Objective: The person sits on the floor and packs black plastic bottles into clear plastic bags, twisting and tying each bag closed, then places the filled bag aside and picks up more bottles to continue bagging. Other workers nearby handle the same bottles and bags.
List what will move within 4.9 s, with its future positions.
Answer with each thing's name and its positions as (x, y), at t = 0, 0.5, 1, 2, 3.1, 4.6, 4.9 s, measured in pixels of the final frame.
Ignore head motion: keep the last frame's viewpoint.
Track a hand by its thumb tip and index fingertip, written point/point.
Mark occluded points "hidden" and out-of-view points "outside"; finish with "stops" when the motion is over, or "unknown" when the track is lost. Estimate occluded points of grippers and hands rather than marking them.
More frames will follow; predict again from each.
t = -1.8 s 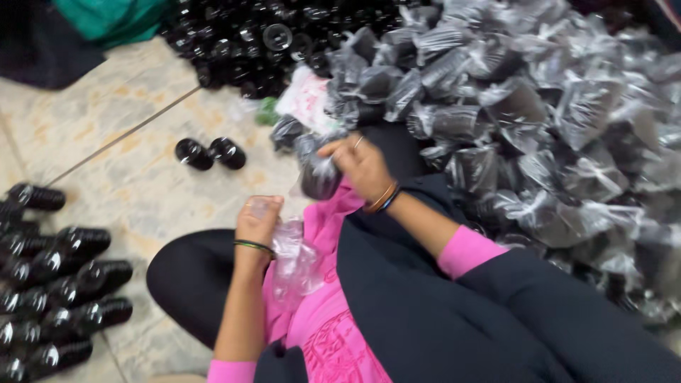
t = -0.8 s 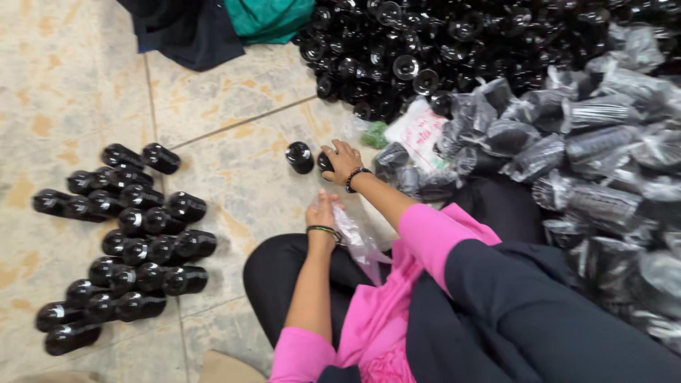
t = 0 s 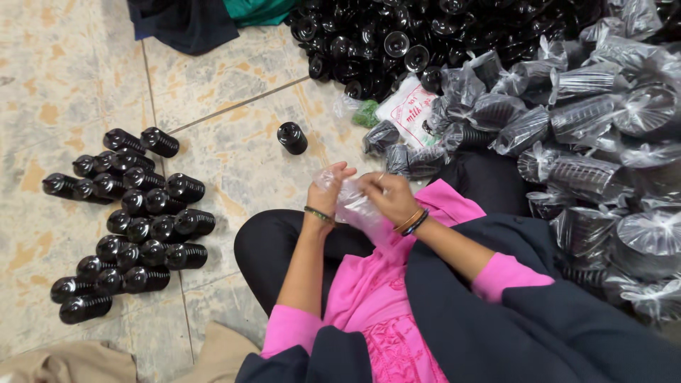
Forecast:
black ribbed plastic stack: (348, 166) (377, 188) (377, 188) (377, 188) (365, 180) (392, 253) (382, 235)
bunch of clear plastic bags: (359, 209) (371, 229) (375, 234) (354, 292) (354, 201) (369, 259) (374, 255)
clear plastic bag: hidden hidden hidden (385, 276) (363, 187) (377, 234) (372, 221)
left hand: (337, 171)/(344, 167) (357, 197)/(356, 192) (361, 197)/(357, 209) (353, 271)/(353, 273) (346, 159)/(338, 165) (369, 214)/(360, 215) (363, 211)/(356, 216)
right hand: (361, 188)/(359, 182) (375, 183)/(370, 183) (375, 195)/(371, 196) (416, 261)/(413, 264) (368, 169)/(363, 175) (380, 224)/(375, 210) (381, 222)/(383, 215)

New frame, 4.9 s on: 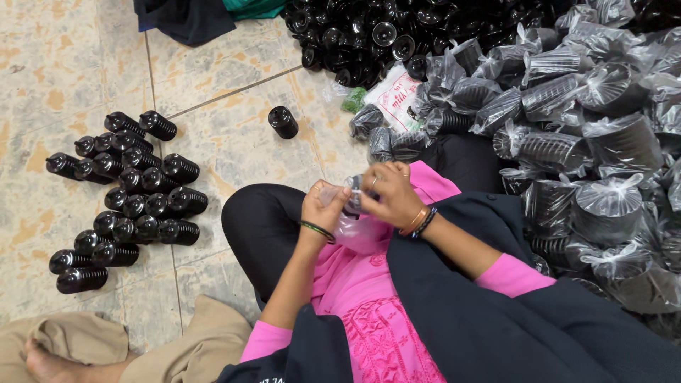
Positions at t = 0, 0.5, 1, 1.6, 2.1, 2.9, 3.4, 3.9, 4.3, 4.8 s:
black ribbed plastic stack: (354, 199) (361, 202) (355, 198) (355, 190) (363, 210) (365, 214) (357, 195) (438, 165) hidden hidden
black ribbed plastic stack: (283, 121) (283, 121) (283, 121) (283, 121) (283, 121) (283, 121) (283, 121) (283, 121) (284, 125) (334, 149)
bunch of clear plastic bags: (356, 232) (336, 211) (354, 230) (341, 237) (339, 261) (319, 255) (335, 261) (309, 225) (279, 170) (312, 180)
clear plastic bag: (354, 198) (359, 205) (354, 199) (354, 190) (361, 210) (363, 213) (358, 197) (437, 161) hidden hidden
left hand: (347, 189)/(340, 195) (350, 207)/(352, 200) (344, 191)/(338, 194) (341, 182)/(341, 184) (355, 199)/(349, 200) (359, 202)/(349, 205) (353, 195)/(348, 198) (328, 166)/(319, 169) (293, 144)/(267, 128) (338, 167)/(331, 137)
right hand: (362, 198)/(364, 192) (364, 194)/(366, 194) (358, 200)/(355, 186) (357, 209)/(361, 203) (366, 203)/(361, 194) (366, 202)/(368, 199) (364, 200)/(366, 196) (469, 133)/(453, 139) (597, 139)/(603, 142) (465, 166)/(466, 160)

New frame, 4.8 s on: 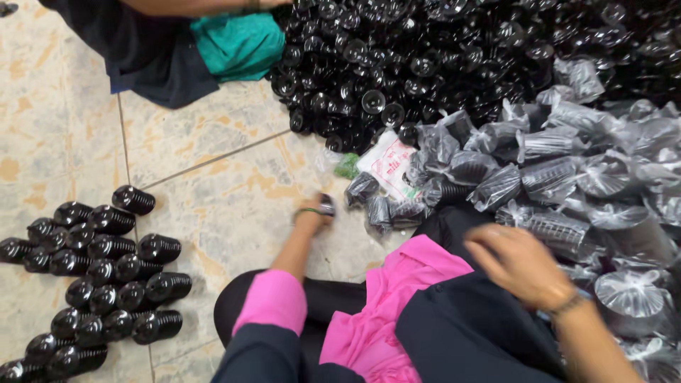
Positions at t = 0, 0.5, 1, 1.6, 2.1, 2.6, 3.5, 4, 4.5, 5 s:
black ribbed plastic stack: (325, 207) (350, 231) (350, 231) (350, 231) (350, 231) (348, 237) (356, 264) (355, 273) (379, 286) (363, 268)
bunch of clear plastic bags: (306, 248) (353, 265) (357, 271) (356, 338) (326, 305) (331, 266) (334, 293) (323, 291) (354, 323) (349, 291)
clear plastic bag: hidden hidden hidden (379, 314) (367, 267) (348, 238) (355, 260) (353, 261) (375, 273) (360, 261)
left hand: (330, 226)/(320, 194) (329, 226)/(334, 218) (348, 247)/(347, 253) (342, 293)/(346, 314) (336, 243)/(335, 245) (335, 238)/(334, 235) (325, 237)/(332, 249) (332, 255)/(324, 263) (368, 266)/(358, 270) (355, 248)/(348, 253)
right hand: (474, 248)/(473, 240) (353, 244)/(346, 233) (365, 247)/(359, 243) (383, 267)/(385, 274) (380, 237)/(372, 243) (357, 231)/(361, 232) (372, 231)/(370, 234) (383, 244)/(388, 241) (371, 250)/(371, 245) (362, 253)/(367, 249)

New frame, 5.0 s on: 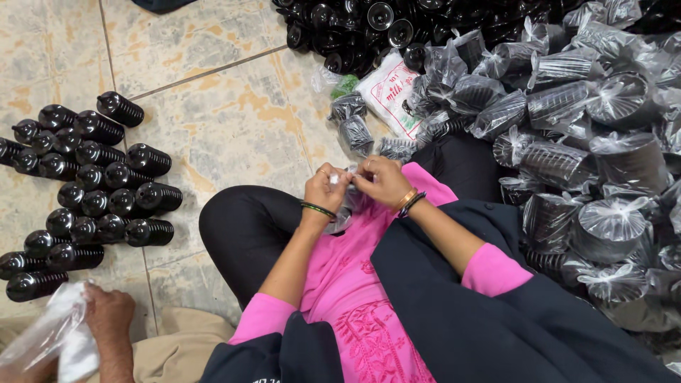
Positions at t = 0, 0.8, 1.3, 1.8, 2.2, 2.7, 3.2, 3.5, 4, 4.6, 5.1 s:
black ribbed plastic stack: (352, 191) (355, 194) (349, 178) (360, 204) (354, 193) (357, 194) (351, 188) (348, 179) hidden hidden hidden
black ribbed plastic stack: (150, 232) (150, 232) (150, 232) (150, 232) (150, 232) (150, 232) (150, 232) (150, 232) (150, 232) (149, 232) (229, 168)
black ribbed plastic stack: (159, 197) (159, 197) (159, 197) (159, 197) (159, 197) (159, 197) (159, 197) (159, 197) (159, 197) (159, 197) (181, 178)
bunch of clear plastic bags: (338, 216) (342, 210) (337, 216) (344, 221) (339, 219) (339, 221) (340, 211) (343, 209) (338, 223) (167, 258) (178, 251)
clear plastic bag: (351, 188) (356, 194) (350, 176) (360, 199) (353, 190) (355, 193) (352, 185) (347, 176) hidden hidden hidden
left hand: (348, 175)/(340, 180) (349, 183)/(340, 184) (336, 174)/(323, 179) (353, 182)/(347, 184) (350, 180)/(342, 183) (347, 183)/(346, 181) (342, 179)/(335, 182) (336, 171)/(331, 173) (335, 175)/(331, 180) (185, 240)/(141, 243) (210, 204)/(194, 205)
right hand: (354, 180)/(360, 177) (357, 184)/(356, 176) (366, 166)/(370, 167) (359, 176)/(360, 171) (356, 181)/(355, 179) (359, 183)/(361, 181) (354, 187)/(355, 179) (366, 168)/(369, 166) unknown

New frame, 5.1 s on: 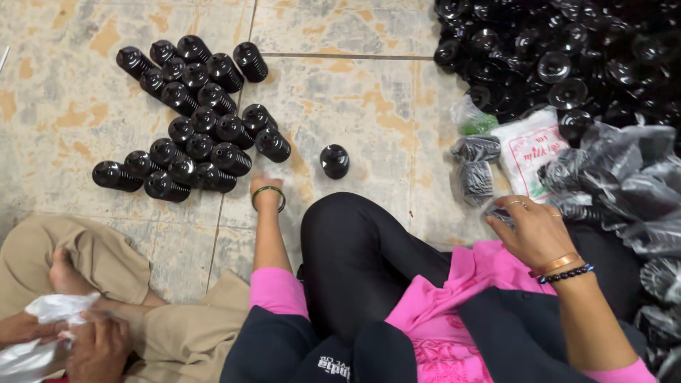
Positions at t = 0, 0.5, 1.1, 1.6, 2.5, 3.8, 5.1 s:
black ribbed plastic stack: (272, 145) (276, 152) (289, 160) (382, 161) stops
black ribbed plastic stack: (231, 159) (232, 151) (260, 131) (394, 136) stops
black ribbed plastic stack: (259, 119) (259, 119) (294, 129) (406, 179) (394, 169) (446, 205) (446, 205)
black ribbed plastic stack: (234, 131) (234, 131) (263, 107) (399, 108) stops
bunch of clear plastic bags: (241, 210) (251, 207) (229, 170) (290, 174) (315, 165) (417, 286) (412, 277)
left hand: (284, 177)/(269, 171) (221, 151)/(223, 147) (249, 100)/(262, 110) (337, 136)/(342, 135) (323, 165)/(323, 158) (455, 226)/(453, 218) (438, 220)/(426, 234)
right hand: (490, 221)/(499, 206) (452, 236)/(457, 230) (457, 247)/(468, 255) (447, 245)/(458, 256) (400, 189)/(390, 161) (472, 232)/(468, 224) (457, 224)/(449, 231)

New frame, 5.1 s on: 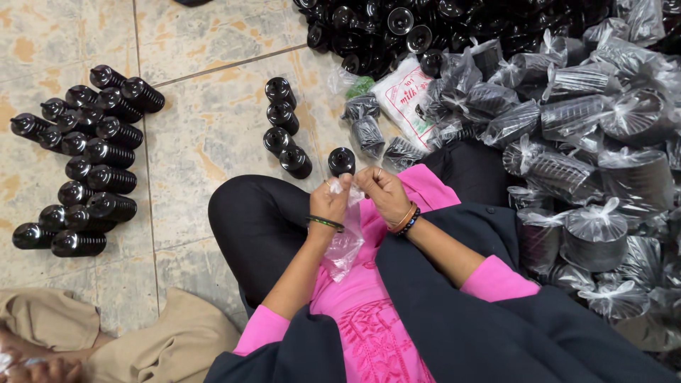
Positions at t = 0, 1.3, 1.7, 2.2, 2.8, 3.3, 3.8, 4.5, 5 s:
black ribbed plastic stack: (342, 162) (343, 178) (348, 172) (346, 172) (338, 211) (352, 177) (358, 196) (368, 223) (356, 216)
bunch of clear plastic bags: (343, 236) (329, 197) (337, 190) (337, 200) (336, 249) (279, 185) (341, 207) (348, 207) (339, 212)
clear plastic bag: hidden (342, 182) (348, 175) (346, 175) (340, 209) (351, 176) (351, 193) (365, 216) (354, 213)
left hand: (348, 178)/(345, 195) (328, 182)/(324, 185) (340, 161)/(335, 165) (324, 151)/(330, 153) (318, 173)/(328, 179) (329, 176)/(320, 177) (360, 178)/(359, 189) (357, 198)/(347, 202) (354, 199)/(346, 202)
right hand: (363, 176)/(361, 185) (356, 168)/(360, 173) (361, 168)/(362, 153) (361, 149)/(360, 153) (369, 178)/(372, 183) (384, 176)/(391, 173) (363, 197)/(363, 191) (363, 204)/(362, 200) (365, 209)/(364, 206)

